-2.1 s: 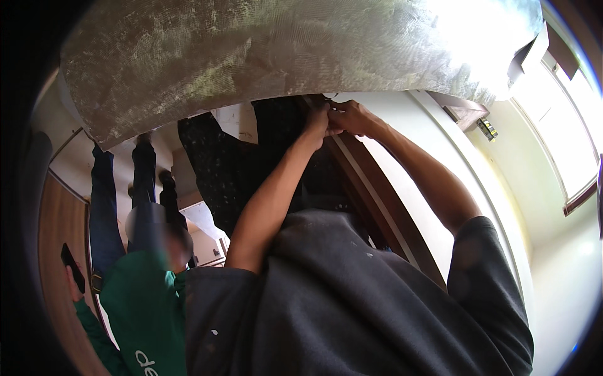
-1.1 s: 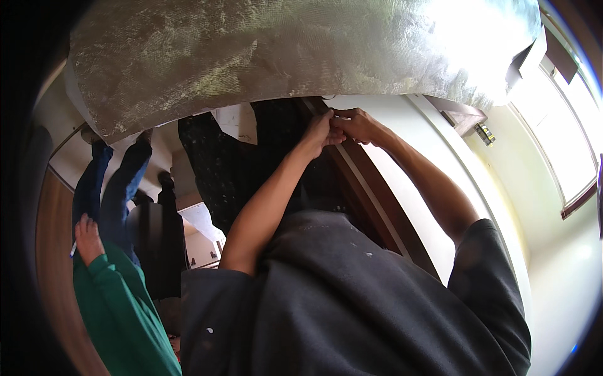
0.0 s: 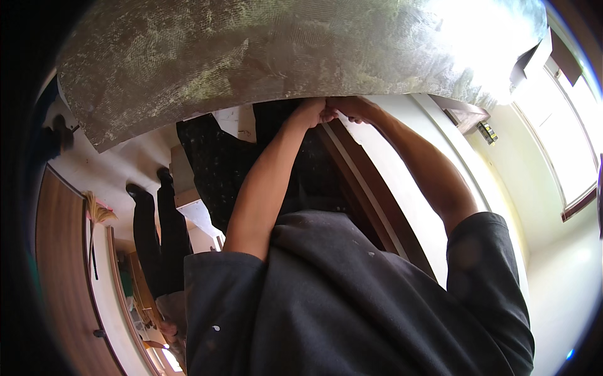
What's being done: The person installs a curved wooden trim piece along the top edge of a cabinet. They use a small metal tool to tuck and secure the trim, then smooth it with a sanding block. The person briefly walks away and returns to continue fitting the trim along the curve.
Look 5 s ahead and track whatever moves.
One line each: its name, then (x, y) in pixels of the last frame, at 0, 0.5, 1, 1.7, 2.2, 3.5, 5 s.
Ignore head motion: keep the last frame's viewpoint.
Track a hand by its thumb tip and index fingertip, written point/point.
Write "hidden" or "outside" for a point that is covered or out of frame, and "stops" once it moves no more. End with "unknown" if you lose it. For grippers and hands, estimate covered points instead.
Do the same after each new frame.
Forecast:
flat metal blade with taped handle: hidden (329, 105) (346, 103) (370, 102) (377, 111) (331, 103) (332, 101)
left hand: (331, 90)/(337, 102) (323, 100)/(333, 108) (326, 94)/(330, 101) (305, 102)/(308, 100) (318, 125)/(333, 111) (325, 95)/(330, 106) (325, 97)/(329, 108)
right hand: (328, 99)/(336, 112) (323, 108)/(325, 110) (317, 97)/(326, 114) (366, 107)/(367, 104) (383, 118)/(378, 114) (329, 109)/(324, 109) (327, 105)/(329, 109)

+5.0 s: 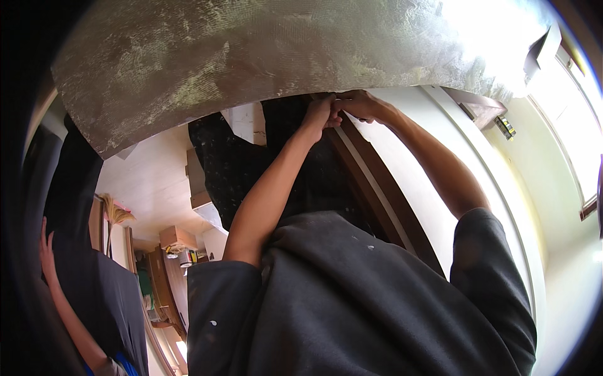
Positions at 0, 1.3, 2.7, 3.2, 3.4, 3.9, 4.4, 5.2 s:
flat metal blade with taped handle: (340, 99) (354, 95) (242, 172) (218, 151) (237, 139) (256, 119) (262, 164) (227, 205)
left hand: (333, 95)/(337, 106) (323, 77)/(326, 84) (325, 118)/(355, 105) (323, 111)/(351, 104) (316, 101)/(343, 94) (308, 87)/(332, 85) (346, 92)/(359, 84) (339, 247)/(348, 252)
right hand: (334, 103)/(337, 107) (334, 83)/(339, 77) (233, 179)/(246, 171) (210, 161)/(232, 148) (226, 142)/(249, 137) (243, 114)/(266, 121) (253, 152)/(267, 164) (222, 202)/(226, 210)

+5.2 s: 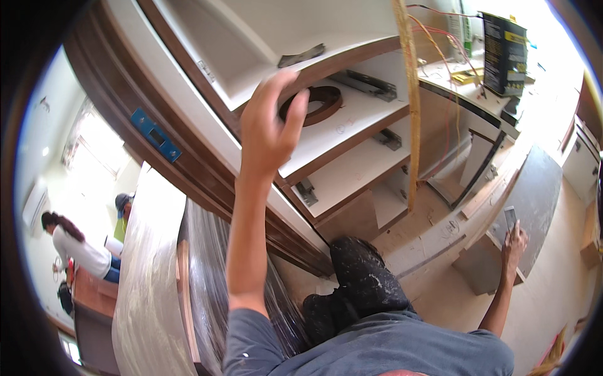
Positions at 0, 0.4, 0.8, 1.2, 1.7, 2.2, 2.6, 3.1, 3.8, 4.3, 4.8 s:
flat metal blade with taped handle: (512, 224) (513, 227) (512, 226) (499, 241) (499, 241) (499, 241) (499, 241) (499, 241) hidden hidden hidden
folded dark gray sandpaper: (301, 55) (301, 56) (325, 143) (348, 247) (324, 260) (255, 236) (252, 224) (253, 227) (251, 222) (243, 204) (255, 226)
left hand: (301, 97)/(293, 77) (360, 67)/(331, 54) (333, 66)/(343, 53) (345, 250)/(343, 241) (319, 270)/(318, 250) (257, 244)/(238, 232) (259, 239)/(233, 218) (256, 236)/(229, 217) (252, 229)/(223, 214) (253, 228)/(225, 215) (260, 239)/(234, 221)
right hand: (510, 233)/(519, 220) (511, 230)/(520, 218) (507, 230)/(520, 219) (376, 245)/(375, 222) (329, 254)/(328, 242) (354, 282)/(349, 276) stops

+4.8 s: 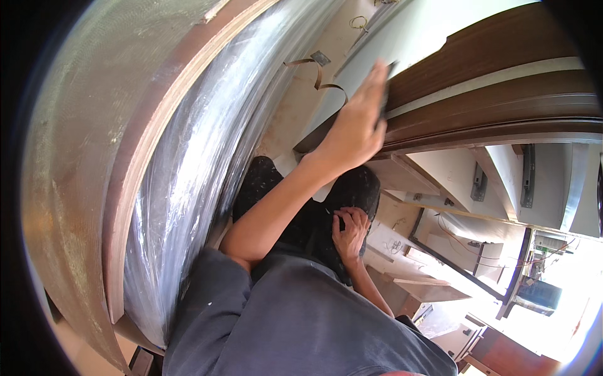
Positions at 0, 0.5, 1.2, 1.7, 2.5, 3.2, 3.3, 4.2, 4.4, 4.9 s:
folded dark gray sandpaper: (386, 92) (390, 92) (373, 110) (426, 78) (411, 83) (328, 148) (329, 173) (352, 216) (351, 215) (360, 221)
left hand: (379, 114)/(388, 58) (382, 119)/(388, 62) (377, 127)/(376, 66) (401, 118)/(411, 61) (399, 115)/(405, 57) (327, 162)/(328, 131) (322, 185)/(327, 163) (396, 124)/(397, 66) (367, 142)/(361, 88) (355, 137)/(358, 103)
right hand: (338, 217)/(339, 214) (338, 218)/(339, 214) (338, 219)/(339, 214) (337, 218)/(339, 214) (337, 217)/(338, 213) (342, 217)/(350, 206) (355, 213)/(363, 201) (372, 208)/(370, 223) (370, 206)/(369, 221) (382, 216)/(376, 227)

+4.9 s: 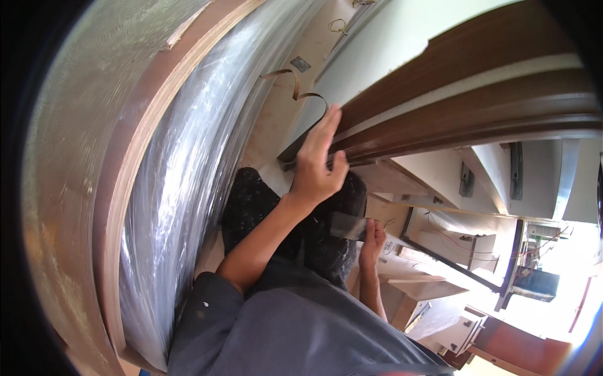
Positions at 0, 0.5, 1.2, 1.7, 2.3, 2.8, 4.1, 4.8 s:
flat metal blade with taped handle: hidden hidden (409, 312) (417, 313) (417, 321) (430, 310) (306, 190) (293, 201)
folded dark gray sandpaper: (349, 227) (435, 281) (417, 321) (420, 329) stops
left hand: (337, 146)/(338, 111) (259, 184)/(255, 172) (258, 180)/(257, 172) (264, 186)/(261, 179) (283, 146)/(281, 139) (307, 133)/(306, 123) (306, 172)/(310, 167) (251, 149)/(252, 154)
right hand: (370, 220)/(365, 231) (440, 290)/(446, 284) (417, 328)/(417, 329) (410, 317)/(413, 321) (416, 317)/(421, 321) (424, 313)/(431, 312) (310, 214)/(308, 209) (300, 219)/(298, 214)

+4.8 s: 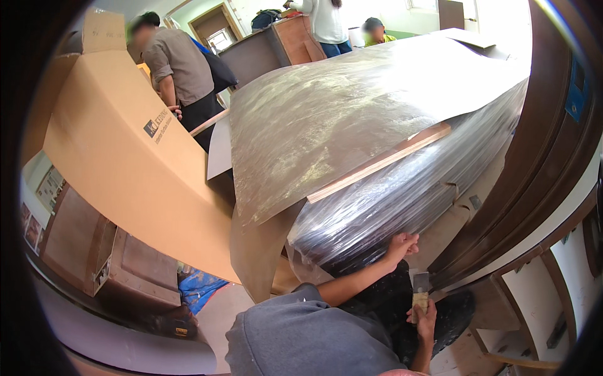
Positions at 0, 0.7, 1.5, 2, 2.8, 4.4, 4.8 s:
flat metal blade with taped handle: (420, 293) (438, 267) (439, 277) (430, 333) outside outside hidden
left hand: (417, 235)/(415, 241) (436, 253)/(437, 256) (439, 237)/(443, 246) (414, 286)/(413, 291) (343, 350)/(343, 355) outside outside
right hand: (416, 304)/(418, 301) (428, 283)/(435, 270) (442, 286)/(438, 281) (424, 333)/(431, 331) outside outside unknown

